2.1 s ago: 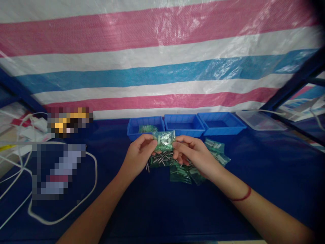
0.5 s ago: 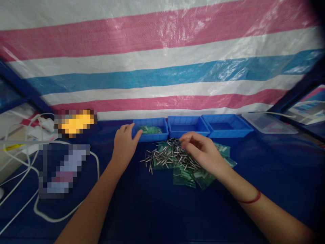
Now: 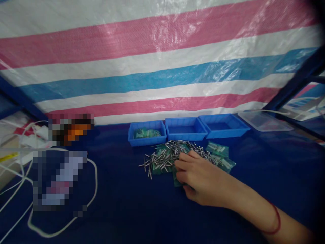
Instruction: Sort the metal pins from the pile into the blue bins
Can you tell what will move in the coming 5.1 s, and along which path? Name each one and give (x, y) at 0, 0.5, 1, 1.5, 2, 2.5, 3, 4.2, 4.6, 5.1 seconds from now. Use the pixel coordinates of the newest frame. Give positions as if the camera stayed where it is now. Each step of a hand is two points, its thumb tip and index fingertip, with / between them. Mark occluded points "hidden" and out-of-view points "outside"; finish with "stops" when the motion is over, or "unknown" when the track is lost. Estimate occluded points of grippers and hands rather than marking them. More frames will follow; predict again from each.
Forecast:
small green bag of pins: (178, 176) (174, 166) (164, 148) (162, 148) (166, 150) (163, 143) (150, 131) stops
right hand: (184, 187)/(187, 187) (179, 155)/(176, 157) (174, 159)/(174, 159) (172, 155)/(173, 153) (178, 147)/(178, 140) (186, 139)/(182, 133) (195, 160)/(198, 162) (184, 147)/(184, 150) (183, 143)/(180, 148) (181, 150)/(182, 136)

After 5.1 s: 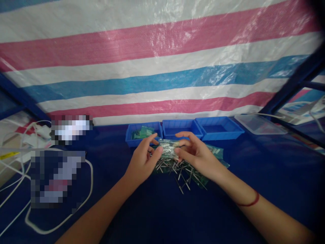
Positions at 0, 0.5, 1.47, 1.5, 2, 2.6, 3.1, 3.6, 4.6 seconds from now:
small green bag of pins: (169, 148) (166, 147) (165, 148) (165, 148) (164, 148) (164, 148) (170, 149) (145, 133) (145, 133)
small green bag of pins: (216, 152) (216, 152) (216, 152) (216, 152) (216, 152) (216, 152) (216, 152) (216, 152) (206, 147)
left hand: (160, 149)/(159, 136) (160, 145)/(161, 146) (156, 142)/(158, 142) (155, 142)/(158, 142) (154, 142)/(157, 144) (154, 142)/(156, 142) (155, 153)/(161, 152) (136, 134)/(137, 134) (160, 153)/(164, 150)
right hand: (175, 151)/(177, 137) (170, 155)/(173, 158) (171, 154)/(173, 162) (171, 154)/(173, 162) (171, 155)/(173, 165) (170, 154)/(173, 164) (179, 145)/(176, 141) (199, 134)/(194, 133) (210, 149)/(210, 145)

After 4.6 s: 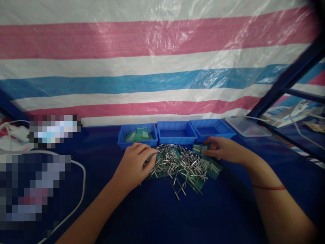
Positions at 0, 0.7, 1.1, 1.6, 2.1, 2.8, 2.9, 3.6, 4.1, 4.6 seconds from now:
small green bag of pins: (200, 149) (167, 159) (164, 150) (169, 149) (149, 136) (139, 135) stops
small green bag of pins: (213, 168) (213, 168) (213, 168) (213, 168) (213, 168) (212, 168) (213, 168) (176, 153) (171, 162) (170, 156)
left hand: (155, 157)/(158, 154) (160, 157)/(161, 157) (154, 151)/(156, 151) (158, 155)/(160, 154) (143, 143)/(143, 139) (134, 141)/(130, 132) (135, 142)/(132, 133) (162, 158)/(162, 168) (161, 154)/(163, 170) (164, 163)/(160, 171)
right hand: (204, 151)/(204, 147) (174, 160)/(170, 154) (174, 155)/(172, 155) (179, 146)/(175, 143) (188, 139)/(184, 138) (206, 158)/(210, 160) (205, 158)/(208, 161) (186, 149)/(183, 147) (179, 156)/(180, 153) (183, 145)/(177, 145)

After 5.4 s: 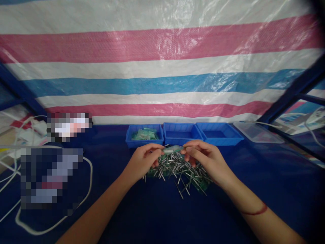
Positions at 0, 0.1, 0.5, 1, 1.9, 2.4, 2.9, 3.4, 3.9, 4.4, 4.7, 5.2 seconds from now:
small green bag of pins: (172, 149) (173, 149) (171, 148) (140, 134) (145, 134) stops
small green bag of pins: (202, 183) (202, 183) (202, 183) (202, 183) (202, 182) (203, 176) (195, 160) (176, 150) (167, 148) (168, 144) (170, 146) (166, 145)
left hand: (163, 151)/(165, 151) (162, 149)/(164, 151) (160, 150)/(161, 146) (131, 133)/(129, 131) (145, 142)/(144, 139) (149, 145)/(149, 143) (149, 146)/(150, 146) (167, 154)/(166, 150) (157, 150)/(161, 143) (160, 147)/(158, 140) (161, 151)/(161, 149) (157, 146)/(157, 141)
right hand: (186, 149)/(184, 150) (186, 149)/(183, 149) (185, 150)/(183, 145) (203, 145)/(200, 148) (200, 193)/(208, 185) (205, 176)/(204, 181) (203, 154)/(195, 152) (186, 148)/(183, 147) (177, 145)/(176, 148) (181, 145)/(180, 143) (183, 144)/(182, 143) (179, 148)/(179, 144)

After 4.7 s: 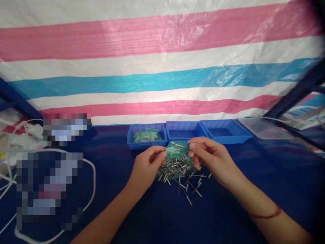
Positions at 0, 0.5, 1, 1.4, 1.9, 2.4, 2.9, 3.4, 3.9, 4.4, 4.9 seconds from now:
small green bag of pins: (177, 150) (172, 149) (143, 129) (154, 134) (147, 135) (147, 135) (147, 135) (147, 135) hidden hidden hidden
small green bag of pins: hidden hidden (163, 158) (163, 158) (164, 158) (166, 148) (169, 150) (174, 149) (161, 137) (148, 135) (148, 135)
small green bag of pins: hidden hidden (162, 176) (162, 176) (162, 176) (162, 176) (162, 176) (162, 176) (162, 176) (162, 176) (163, 169)
left hand: (166, 154)/(166, 151) (161, 149)/(160, 143) (136, 128)/(131, 125) (151, 128)/(151, 126) (161, 152)/(157, 158) (157, 143)/(156, 147) (159, 146)/(160, 143) (163, 151)/(165, 153) (151, 141)/(152, 136) (138, 137)/(137, 134) (156, 162)/(154, 165)
right hand: (191, 147)/(188, 146) (186, 151)/(185, 146) (192, 146)/(190, 142) (190, 153)/(186, 155) (187, 160)/(182, 162) (179, 159)/(177, 152) (180, 155)/(180, 156) (186, 148)/(186, 146) (191, 146)/(188, 141) (189, 150)/(187, 145) (185, 153)/(183, 150)

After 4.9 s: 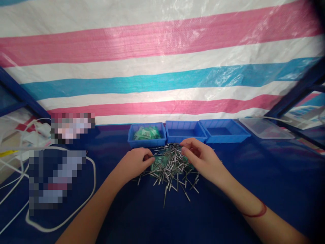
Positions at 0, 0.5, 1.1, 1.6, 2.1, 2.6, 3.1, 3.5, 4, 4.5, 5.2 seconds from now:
small green bag of pins: (159, 162) (162, 150) (163, 149) (168, 145) (170, 149) (145, 133) (154, 128) (150, 132) stops
small green bag of pins: hidden hidden hidden hidden hidden (171, 159) (171, 159) (171, 159) (171, 159) (169, 159) (169, 144)
left hand: (154, 159)/(153, 162) (154, 145)/(155, 149) (156, 144)/(156, 149) (158, 148)/(160, 147) (160, 152)/(163, 145) (137, 135)/(135, 132) (152, 129)/(152, 125) (160, 138)/(160, 138) (166, 157)/(161, 158) (164, 151)/(162, 155) (162, 144)/(157, 145)
right hand: (182, 149)/(180, 147) (172, 163)/(171, 164) (175, 156)/(175, 157) (183, 146)/(181, 147) (181, 150)/(182, 144) (185, 145)/(187, 139) (185, 145)/(187, 139) (189, 143)/(188, 141) (185, 147)/(184, 148) (181, 150)/(180, 153) (179, 149)/(177, 155)

